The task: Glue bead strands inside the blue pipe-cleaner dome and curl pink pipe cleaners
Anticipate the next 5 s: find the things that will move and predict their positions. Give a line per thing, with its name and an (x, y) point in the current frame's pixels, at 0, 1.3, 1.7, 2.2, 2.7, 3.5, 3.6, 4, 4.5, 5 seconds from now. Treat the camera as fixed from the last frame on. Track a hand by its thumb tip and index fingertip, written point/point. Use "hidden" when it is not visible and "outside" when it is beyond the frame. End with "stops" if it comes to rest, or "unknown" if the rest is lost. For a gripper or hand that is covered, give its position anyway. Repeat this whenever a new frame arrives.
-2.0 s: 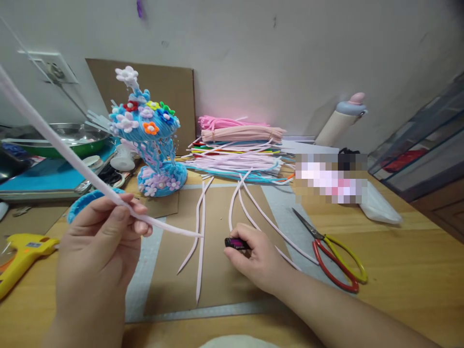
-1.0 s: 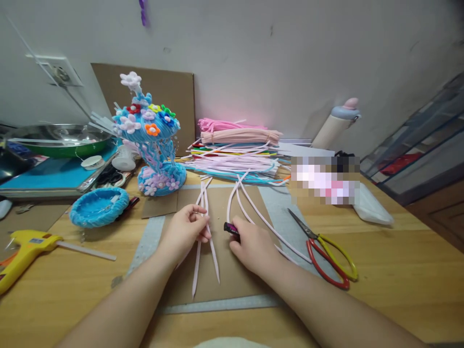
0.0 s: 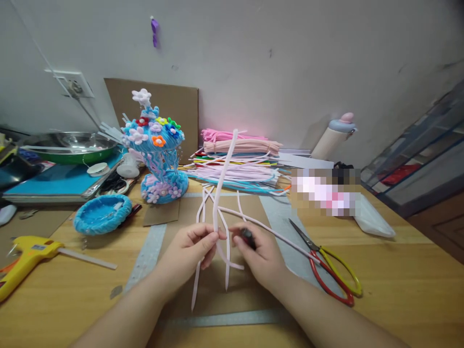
black and magenta lighter: (247, 238) (243, 251) (245, 246) (237, 237) (243, 241) (243, 239) (242, 241) (244, 238) (253, 221) (250, 231)
pale pink pipe cleaner: (216, 205) (125, 217) (123, 211) (121, 180) (122, 179) (125, 173) (123, 173) (122, 173) (191, 210) (213, 232)
left hand: (220, 231)/(224, 239) (179, 232)/(181, 227) (180, 233)/(178, 223) (173, 227)/(171, 220) (168, 223)/(165, 218) (171, 223)/(168, 217) (171, 222)/(167, 216) (171, 220)/(167, 215) (197, 229)/(195, 229) (219, 235)/(214, 236)
right hand: (238, 239)/(230, 234) (224, 255)/(230, 268) (227, 249)/(227, 261) (235, 237)/(232, 247) (234, 244)/(241, 247) (237, 244)/(239, 247) (236, 244)/(239, 247) (238, 242)/(242, 245) (245, 226)/(250, 228) (256, 235)/(251, 232)

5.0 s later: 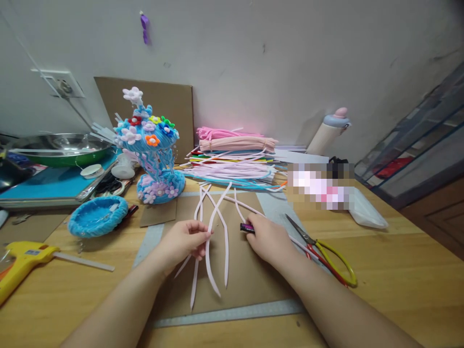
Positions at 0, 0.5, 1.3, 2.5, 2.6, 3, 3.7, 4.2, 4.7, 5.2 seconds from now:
black and magenta lighter: (247, 228) (252, 220) (280, 201) (244, 247) (246, 240) (249, 232) (239, 235) (241, 238) (240, 240) (239, 228)
pale pink pipe cleaner: (210, 230) (211, 228) (218, 224) stops
pale pink pipe cleaner: (241, 215) (249, 214) (268, 215) (179, 223) (168, 219) (149, 218) (119, 215) stops
pale pink pipe cleaner: (254, 210) (254, 210) (261, 197) (312, 243) stops
left hand: (216, 233)/(211, 235) (214, 233)/(211, 229) (216, 238)/(221, 245) (195, 231)/(197, 227) (182, 221)/(185, 218) (184, 222)/(182, 220) (150, 214)/(148, 208) (145, 213)/(143, 207) stops
right hand: (253, 232)/(249, 229) (257, 226)/(251, 223) (267, 208)/(271, 204) (223, 254)/(221, 265) (226, 245)/(224, 258) (229, 235)/(230, 245) (229, 236)/(236, 244) (234, 240)/(238, 249) (234, 243)/(238, 250) (242, 224)/(242, 239)

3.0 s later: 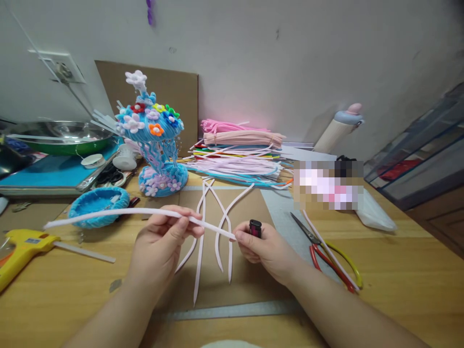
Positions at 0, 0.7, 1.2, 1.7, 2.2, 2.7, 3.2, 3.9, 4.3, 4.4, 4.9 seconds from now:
black and magenta lighter: (255, 229) (244, 232) (246, 235) (245, 237) (245, 225) (272, 201) (318, 205) (317, 198) (261, 235) (255, 230) (239, 238)
pale pink pipe cleaner: (152, 211) (120, 206) (120, 205) (119, 205) (120, 205) (206, 225) (207, 230) stops
pale pink pipe cleaner: (324, 245) (324, 245) (324, 245) (324, 245) (324, 245) (324, 245) (324, 245) (285, 209) (235, 256) (211, 244) (121, 203)
left hand: (188, 217)/(187, 214) (153, 206)/(151, 200) (148, 206)/(146, 199) (147, 205)/(145, 199) (145, 205)/(144, 199) (212, 220)/(206, 217) (211, 226)/(207, 227) (226, 238)/(221, 238) (243, 274)/(236, 280) (230, 273)/(227, 276) (161, 208)/(154, 207)
right hand: (235, 232)/(235, 242) (234, 232)/(240, 240) (238, 237)/(243, 245) (238, 239)/(243, 247) (248, 221)/(247, 236) (261, 201)/(263, 202) (306, 210)/(312, 214) (285, 195)/(285, 202) (241, 232)/(238, 238) (247, 224)/(238, 235) (226, 241)/(234, 247)

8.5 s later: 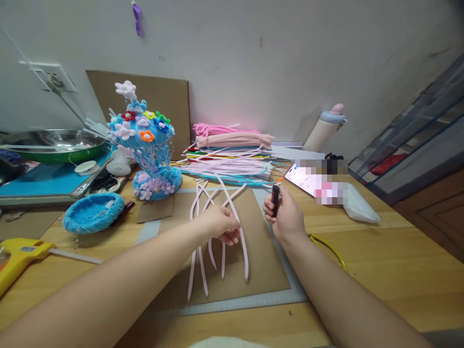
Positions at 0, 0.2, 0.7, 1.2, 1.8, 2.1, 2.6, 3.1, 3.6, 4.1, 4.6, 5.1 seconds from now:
black and magenta lighter: hidden (274, 201) (277, 199) (271, 202) (262, 207) (243, 219) (241, 227) (243, 225) (243, 224) (243, 226) (242, 216) (261, 210)
pale pink pipe cleaner: (200, 251) (200, 251) (200, 251) (202, 243) (182, 208) (145, 180) (108, 187) (111, 192) (107, 192) (110, 191) (109, 191) (196, 218)
pale pink pipe cleaner: (238, 222) (236, 207) stops
left hand: (245, 219)/(244, 220) (234, 216)/(231, 217) (205, 231)/(201, 236) (202, 235)/(198, 228) (190, 210)/(180, 214) (175, 201)/(169, 195) (153, 196)/(151, 194) (155, 199)/(153, 197) (150, 197)/(148, 194) (148, 197)/(146, 195) (148, 197)/(147, 195) (205, 218)/(201, 217)

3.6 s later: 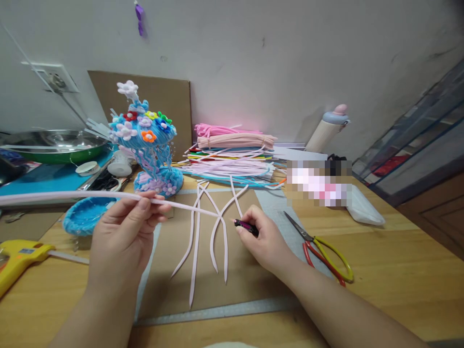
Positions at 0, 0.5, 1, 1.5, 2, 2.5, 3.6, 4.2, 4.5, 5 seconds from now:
black and magenta lighter: (246, 226) (246, 229) (245, 219) (265, 213) (265, 213) (264, 213) (252, 217) (252, 216) (248, 221) (240, 231)
pale pink pipe cleaner: (215, 223) (215, 223) (215, 223) (215, 223) (215, 223) (220, 214) (203, 209) (176, 185) (150, 162) (137, 154)
pale pink pipe cleaner: (109, 194) (111, 194) (111, 194) (199, 222) (198, 237) stops
pale pink pipe cleaner: (239, 208) (239, 208) (239, 208) (239, 208) (239, 208) (239, 208) (249, 223) (238, 224) (237, 224) (235, 221)
left hand: (151, 199)/(150, 196) (150, 199)/(148, 197) (150, 199)/(148, 197) (207, 220)/(203, 219) (206, 225)/(202, 220) (222, 221)/(218, 217) (210, 213)/(200, 217) (184, 211)/(177, 216) (180, 211)/(175, 211) (173, 208)/(168, 205)
right hand: (237, 227)/(245, 229) (236, 230)/(244, 230) (247, 214)/(251, 224) (267, 195)/(260, 208) (266, 195)/(259, 207) (269, 193)/(259, 205) (245, 222)/(250, 230) (241, 216)/(255, 225) (242, 209)/(250, 223) (226, 234)/(231, 234)

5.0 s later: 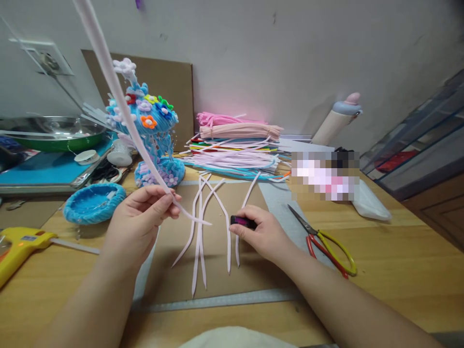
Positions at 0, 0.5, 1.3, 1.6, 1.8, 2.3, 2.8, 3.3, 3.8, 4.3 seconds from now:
black and magenta lighter: (243, 222) (244, 227) (243, 229) (243, 228) (245, 226) (258, 209) (260, 207) (259, 206) (257, 207) (254, 204)
pale pink pipe cleaner: (227, 217) (227, 217) (227, 217) (227, 217) (227, 217) (227, 217) (227, 217) (227, 217) (235, 220) (232, 236)
pale pink pipe cleaner: (134, 132) (91, 131) (99, 175) (99, 175) (100, 176) (194, 198) (213, 226) (218, 239) stops
left hand: (175, 198)/(170, 195) (161, 193)/(155, 190) (161, 197)/(160, 195) (161, 197)/(160, 193) (160, 197)/(158, 194) (199, 210)/(191, 204) (213, 223)/(209, 227) (231, 211)/(225, 205) (226, 210)/(223, 206) (235, 213)/(230, 208)
right hand: (229, 225)/(234, 225) (232, 230)/(244, 228) (234, 231)/(244, 229) (235, 230)/(244, 228) (235, 229)/(245, 228) (261, 197)/(257, 209) (262, 194)/(258, 206) (260, 193)/(258, 205) (258, 193)/(251, 206) (245, 206)/(244, 208)

